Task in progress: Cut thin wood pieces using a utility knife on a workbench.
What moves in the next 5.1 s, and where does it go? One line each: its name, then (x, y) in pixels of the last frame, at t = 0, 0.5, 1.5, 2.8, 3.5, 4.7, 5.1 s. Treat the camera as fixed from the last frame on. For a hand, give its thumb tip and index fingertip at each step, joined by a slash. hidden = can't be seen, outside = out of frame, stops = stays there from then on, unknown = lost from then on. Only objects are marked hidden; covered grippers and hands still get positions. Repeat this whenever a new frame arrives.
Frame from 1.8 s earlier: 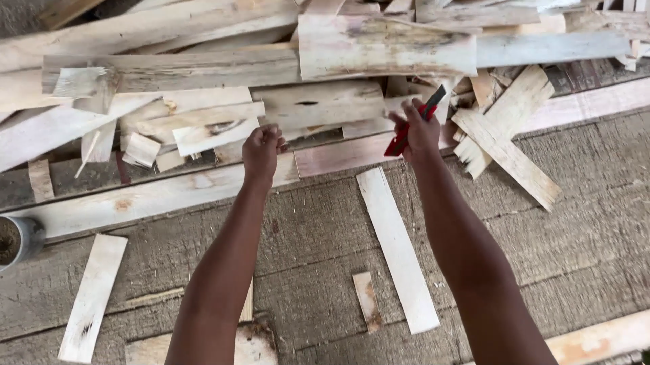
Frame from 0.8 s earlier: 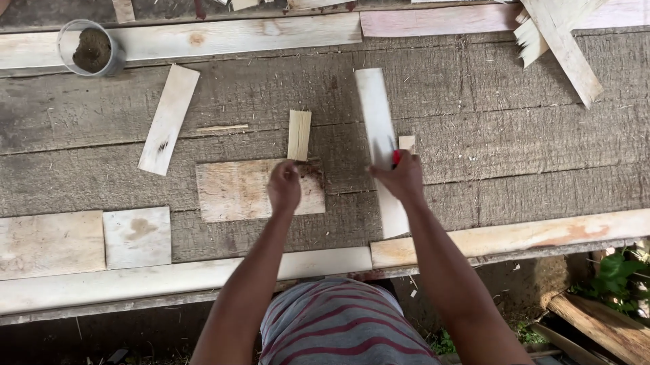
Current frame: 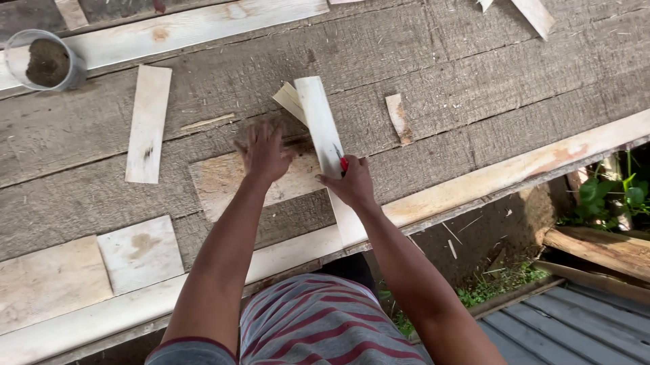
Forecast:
red utility knife: (342, 162) (294, 166) (318, 174) (326, 183) (325, 181) (328, 181) (320, 175)
long white wood strip: (330, 160) (279, 163) (279, 159) (272, 149) stops
left hand: (290, 151)/(280, 123) (252, 169)/(239, 150) (274, 161)/(256, 135) (277, 164)/(255, 133) (278, 159)/(259, 134) (292, 182)/(267, 142) (297, 182)/(269, 143)
right hand: (318, 180)/(345, 159) (275, 185)/(299, 161) (302, 182)/(310, 177) (314, 195)/(319, 187) (310, 194)/(319, 186) (313, 195)/(320, 187) (311, 184)/(321, 177)

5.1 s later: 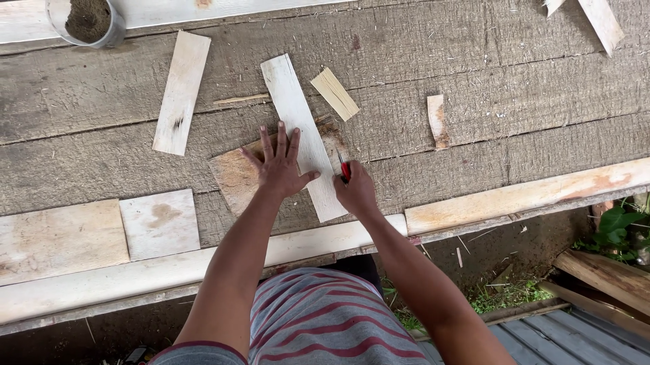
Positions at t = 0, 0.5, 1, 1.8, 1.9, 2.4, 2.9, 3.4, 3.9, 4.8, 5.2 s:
red utility knife: (344, 169) (321, 133) (318, 128) (338, 182) (341, 187) (329, 137) (319, 130) (326, 145) (341, 185) (323, 134) (321, 131)
right hand: (334, 178)/(344, 171) (316, 145)/(325, 142) (317, 144)/(324, 142) (339, 197)/(344, 194) (341, 202)/(345, 199) (324, 151)/(332, 148) (316, 144)/(325, 140) (328, 165)/(335, 157) (340, 202)/(347, 197) (321, 147)/(330, 144) (320, 146)/(328, 140)

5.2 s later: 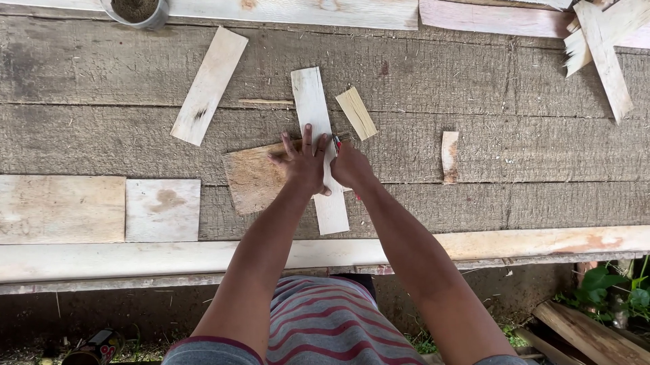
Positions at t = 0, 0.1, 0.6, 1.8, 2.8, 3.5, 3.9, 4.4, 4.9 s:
red utility knife: (337, 145) (337, 145) (338, 153) (356, 198) (334, 139) (337, 155) (340, 150) (342, 155) (343, 159)
right hand: (334, 159)/(342, 155) (335, 157)/(341, 155) (339, 170)/(346, 164) (355, 212)/(360, 207) (335, 157)/(339, 151) (334, 173)/(340, 170) (341, 169)/(347, 161) (341, 169)/(346, 167) (341, 174)/(346, 172)

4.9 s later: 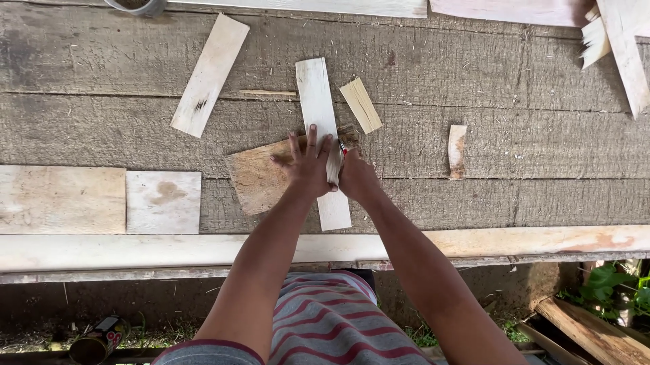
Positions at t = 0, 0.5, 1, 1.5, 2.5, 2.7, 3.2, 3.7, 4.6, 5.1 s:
red utility knife: (344, 152) (349, 167) (353, 182) (352, 194) (346, 192) (344, 189) (360, 178) (419, 180) (364, 157) (357, 157)
long white wood strip: (323, 144) (323, 144) (323, 144) (323, 144) (320, 146) (320, 146) (329, 144) (392, 136) (403, 134) (403, 134)
left hand: (336, 188)/(329, 138) (337, 186)/(329, 137) (334, 186)/(328, 137) (336, 188)/(330, 138) (319, 169)/(313, 140) (314, 166)/(312, 138) (326, 159)/(320, 134) (345, 163)/(343, 135) (327, 171)/(326, 143) (326, 174)/(327, 150)
right hand: (342, 168)/(347, 166) (347, 185)/(354, 180) (352, 202)/(356, 196) (350, 210)/(356, 205) (324, 214)/(348, 198) (328, 202)/(352, 192) (343, 184)/(352, 189) (399, 178)/(407, 184) (345, 162)/(354, 166) (334, 165)/(354, 159)

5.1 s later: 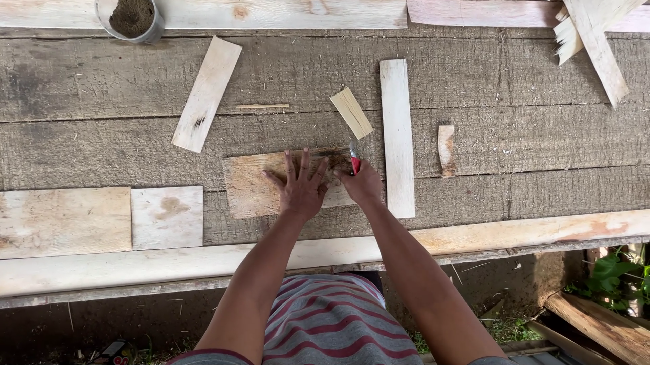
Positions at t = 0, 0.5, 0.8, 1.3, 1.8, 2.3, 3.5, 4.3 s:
red utility knife: (355, 165) (366, 170) (366, 161) (372, 154) (357, 162) (362, 180) (325, 155) (317, 145)
wide brown-stained veneer sheet: (294, 182) (293, 182) (294, 183) (307, 177) (304, 174) (313, 179) (267, 176) (266, 177)
left hand: (327, 183)/(327, 160) (325, 177)/(318, 149) (330, 175)/(317, 144) (342, 174)/(326, 140) (354, 176)/(333, 136) (332, 155)/(327, 153) (299, 144)/(301, 136) (296, 144)/(301, 135)
right hand: (334, 174)/(352, 167) (344, 161)/(349, 166) (346, 161)/(348, 164) (356, 153)/(353, 152) (351, 151)/(330, 148) (362, 151)/(357, 164) (319, 146)/(322, 153) (314, 146)/(320, 154)

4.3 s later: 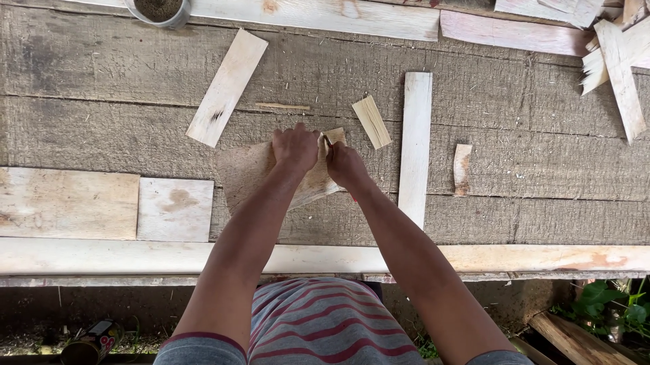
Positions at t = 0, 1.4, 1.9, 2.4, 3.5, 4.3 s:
red utility knife: (331, 150) (342, 177) (329, 155) (328, 156) (358, 206) (362, 166)
short brown veneer offcut: hidden (337, 149) (337, 149) (337, 149) (337, 149) (348, 140)
left hand: (311, 147)/(317, 138) (311, 147)/(317, 134) (306, 144)/(322, 137) (307, 144)/(319, 137) (307, 145)/(322, 130) (341, 122)/(338, 100)
right hand: (329, 150)/(333, 159) (342, 181)/(343, 186) (331, 158)/(333, 163) (327, 164)/(330, 169) (342, 206)/(352, 210) (346, 159)/(353, 161)

